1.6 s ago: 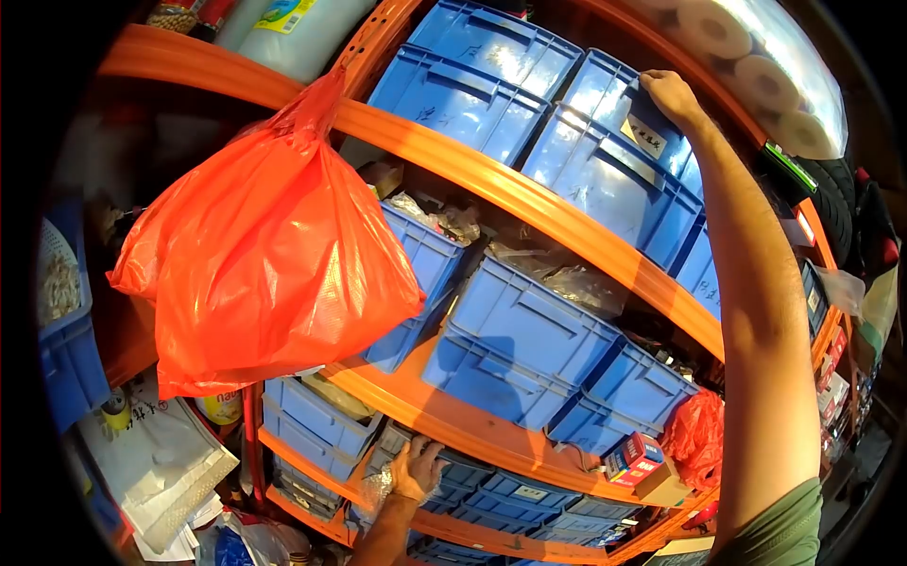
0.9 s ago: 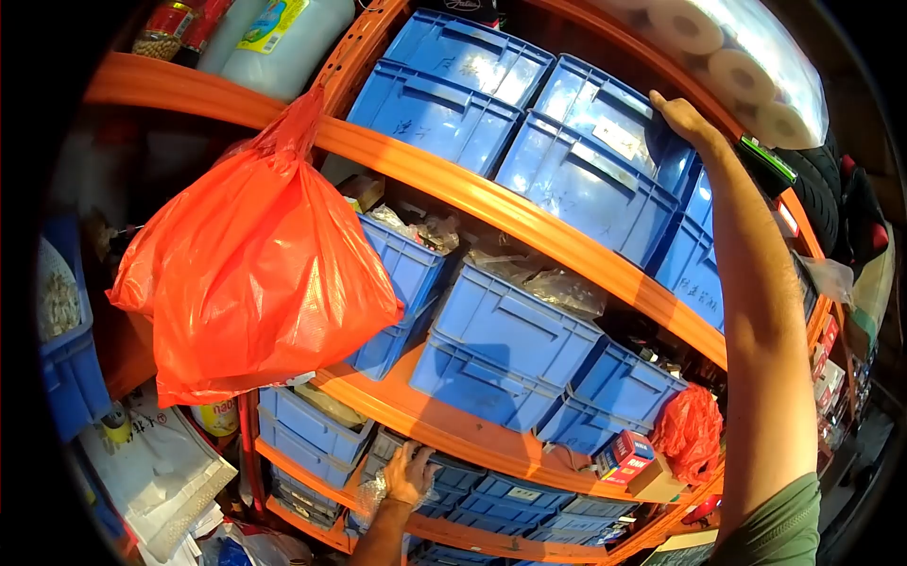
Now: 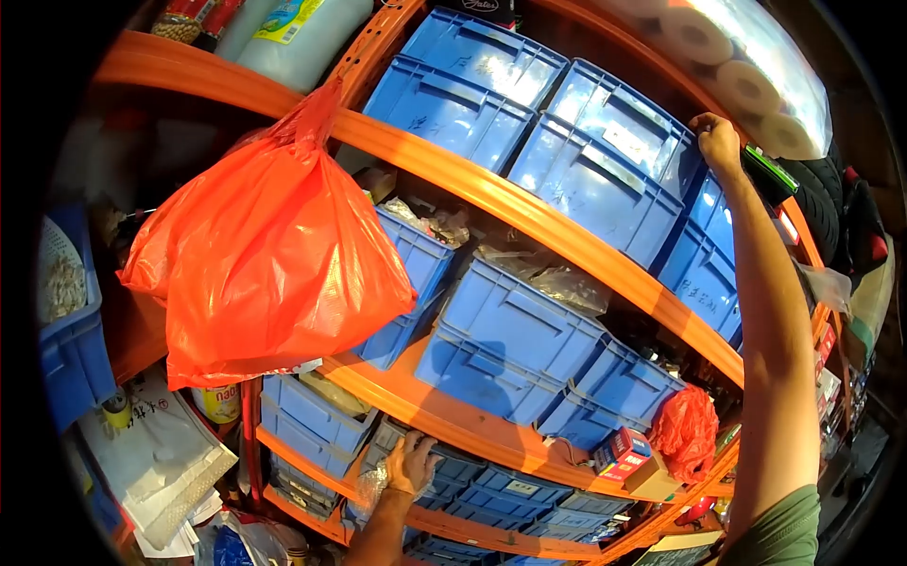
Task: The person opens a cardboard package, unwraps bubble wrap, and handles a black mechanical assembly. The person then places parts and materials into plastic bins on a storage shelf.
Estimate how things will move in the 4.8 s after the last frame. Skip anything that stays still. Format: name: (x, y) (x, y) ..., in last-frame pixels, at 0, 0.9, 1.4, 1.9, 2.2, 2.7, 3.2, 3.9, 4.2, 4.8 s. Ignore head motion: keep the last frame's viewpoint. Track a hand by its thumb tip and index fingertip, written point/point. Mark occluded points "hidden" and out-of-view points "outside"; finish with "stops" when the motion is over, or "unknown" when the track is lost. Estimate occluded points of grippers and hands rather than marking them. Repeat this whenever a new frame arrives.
clear bubble wrap pouch: (374, 481) (389, 479) (448, 542) outside outside outside outside (500, 462) (495, 460) (491, 458)
left hand: (434, 454)/(432, 441) (438, 455)/(435, 441) (454, 531)/(452, 522) outside outside outside outside (466, 436)/(466, 427) (462, 431)/(462, 423) (465, 428)/(462, 422)
right hand: (703, 133)/(692, 122) (634, 360)/(635, 326) outside outside outside outside outside (711, 160)/(712, 147) (669, 95)/(671, 99) (649, 93)/(661, 106)

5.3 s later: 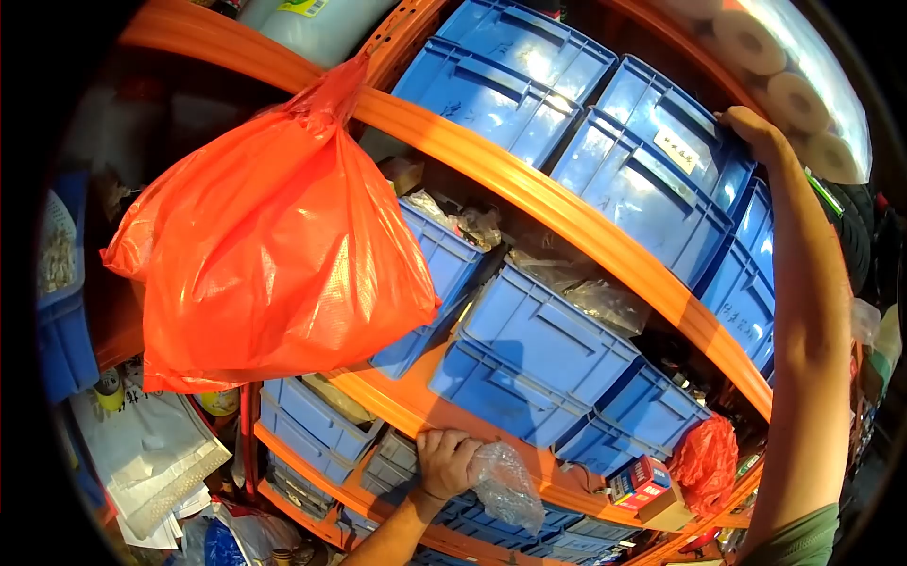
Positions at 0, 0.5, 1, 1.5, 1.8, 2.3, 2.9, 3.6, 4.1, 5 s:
clear bubble wrap pouch: (506, 484) (507, 488) (508, 490) (510, 493) (508, 492) (508, 493) (507, 498) (505, 494) (506, 493) (509, 506)
black brake lever assembly: hidden hidden hidden (712, 96) (734, 116) (702, 94) (716, 103) (671, 56) (642, 37) (815, 213)
left hand: (478, 450)/(478, 442) (479, 450)/(479, 441) (477, 452)/(478, 442) (478, 453)/(479, 444) (477, 454)/(478, 445) (474, 456)/(478, 446) (475, 454)/(479, 445) (475, 456)/(476, 447) (475, 454)/(474, 444) (471, 474)/(469, 471)
right hand: (718, 112)/(717, 123) (719, 103)/(723, 113) (736, 110)/(741, 117) (762, 127)/(770, 134) (785, 152)/(785, 155) (755, 104)/(757, 112) (775, 137)/(773, 140) (731, 71)/(730, 74) (693, 26)/(699, 28) (827, 330)/(813, 352)

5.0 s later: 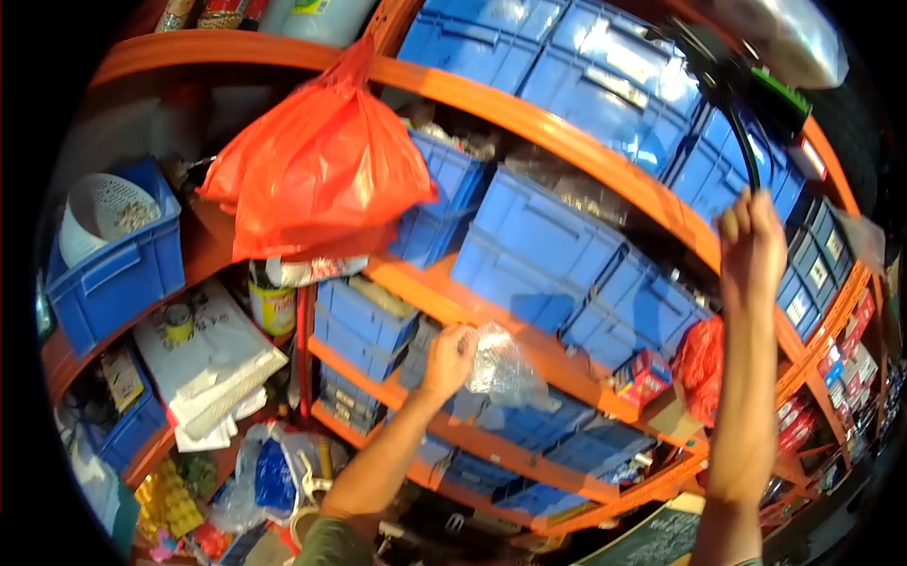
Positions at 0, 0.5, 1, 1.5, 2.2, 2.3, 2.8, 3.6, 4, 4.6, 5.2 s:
clear bubble wrap pouch: (506, 368) (477, 505) outside outside outside outside outside outside outside outside outside
black brake lever assembly: (717, 82) (564, 541) outside outside outside outside outside outside outside hidden hidden
left hand: (473, 334)/(473, 334) (474, 515)/(479, 507) outside/(516, 563) outside outside outside outside outside outside outside outside
right hand: (763, 190)/(750, 211) outside outside outside outside outside outside outside outside outside outside

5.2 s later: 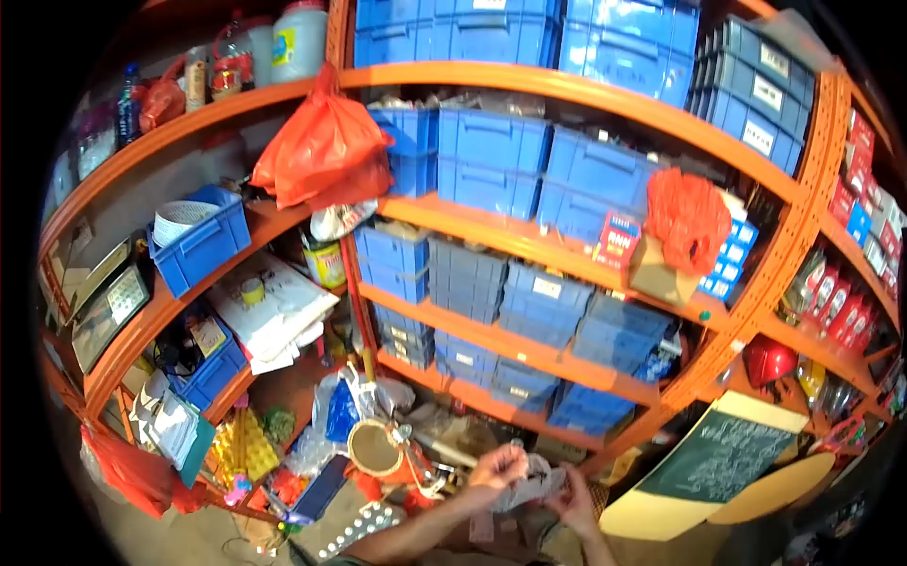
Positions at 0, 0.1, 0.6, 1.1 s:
clear bubble wrap pouch: (531, 485) (538, 487) (505, 473) (431, 482)
left hand: (525, 465)/(524, 464) (539, 470)/(537, 472) (458, 464)/(482, 473) (414, 528)/(424, 505)
right hand: (548, 495)/(564, 465) (522, 501)/(543, 465) (541, 444)/(530, 445) (446, 441)/(446, 438)

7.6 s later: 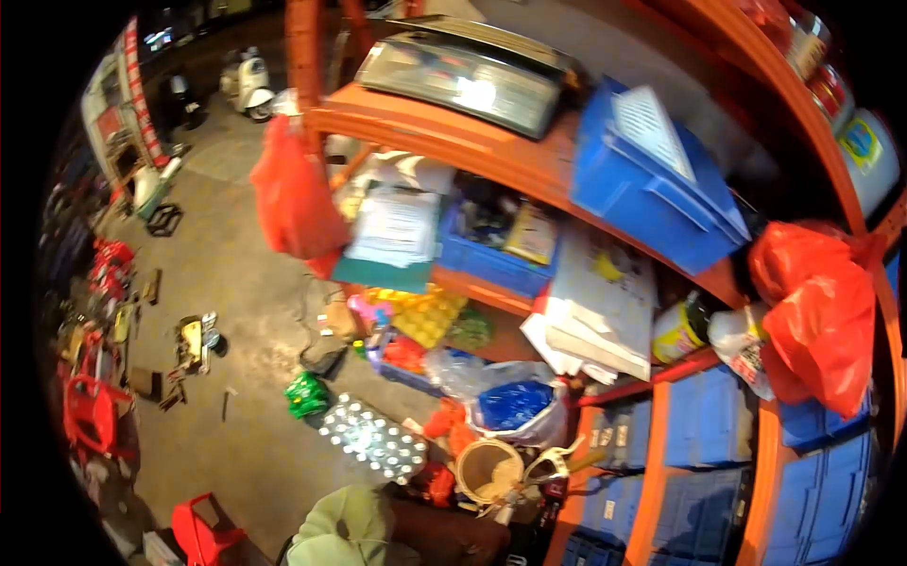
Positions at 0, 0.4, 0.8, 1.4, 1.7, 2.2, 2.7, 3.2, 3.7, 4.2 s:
left hand: (495, 555)/(498, 552) (337, 495)/(337, 490) (241, 509)/(244, 505) (166, 464)/(172, 459) (157, 450)/(161, 450) (166, 455)/(170, 457) (179, 468)/(182, 466) (185, 466)/(194, 456) (187, 472)/(197, 464) (165, 485)/(169, 482)

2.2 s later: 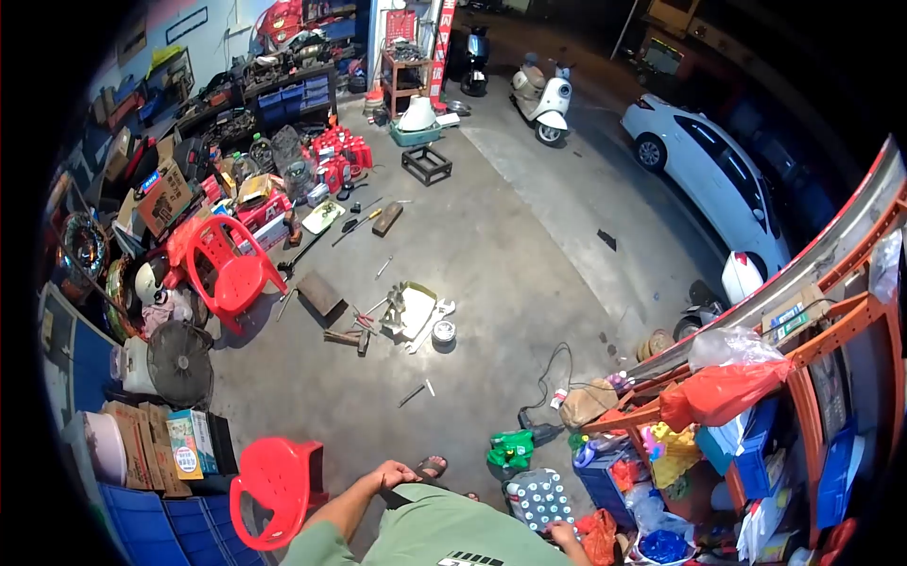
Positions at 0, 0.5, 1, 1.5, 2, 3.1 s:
left hand: (413, 478)/(414, 479) (408, 488)/(405, 481) (436, 500)/(445, 490) (420, 498)/(427, 488) (367, 490)/(370, 487) outside
right hand: (544, 526)/(542, 528) (541, 501)/(537, 502) (542, 513)/(538, 516) (522, 520)/(520, 520) (516, 518)/(517, 518) (360, 467)/(366, 464)

